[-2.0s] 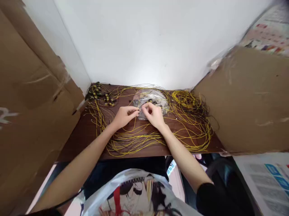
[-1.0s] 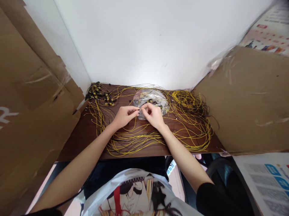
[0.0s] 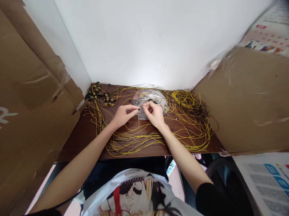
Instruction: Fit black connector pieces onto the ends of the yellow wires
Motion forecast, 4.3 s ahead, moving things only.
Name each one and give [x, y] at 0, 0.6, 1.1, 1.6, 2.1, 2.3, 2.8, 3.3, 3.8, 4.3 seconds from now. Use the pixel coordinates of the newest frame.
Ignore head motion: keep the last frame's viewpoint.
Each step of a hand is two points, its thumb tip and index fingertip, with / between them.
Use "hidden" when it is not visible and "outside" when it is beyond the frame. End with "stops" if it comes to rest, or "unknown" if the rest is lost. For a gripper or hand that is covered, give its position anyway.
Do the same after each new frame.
right hand: [144, 107]/[143, 107] [139, 109]/[139, 109] stops

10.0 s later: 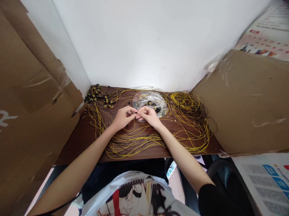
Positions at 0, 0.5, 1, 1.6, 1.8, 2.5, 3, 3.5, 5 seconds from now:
right hand: [137, 112]/[138, 113] [137, 112]/[138, 113] [138, 109]/[141, 112] [141, 106]/[143, 110] [138, 110]/[139, 112] [138, 110]/[140, 112] [140, 107]/[142, 110] [140, 107]/[142, 110] [139, 110]/[139, 111]

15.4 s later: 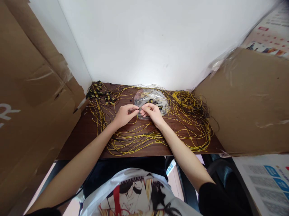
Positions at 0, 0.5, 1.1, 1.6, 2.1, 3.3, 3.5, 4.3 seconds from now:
right hand: [141, 106]/[142, 109] [142, 106]/[142, 109] [141, 106]/[142, 109] [141, 107]/[142, 109] [142, 107]/[142, 109] [147, 102]/[148, 105] [146, 103]/[147, 104] [144, 104]/[145, 106]

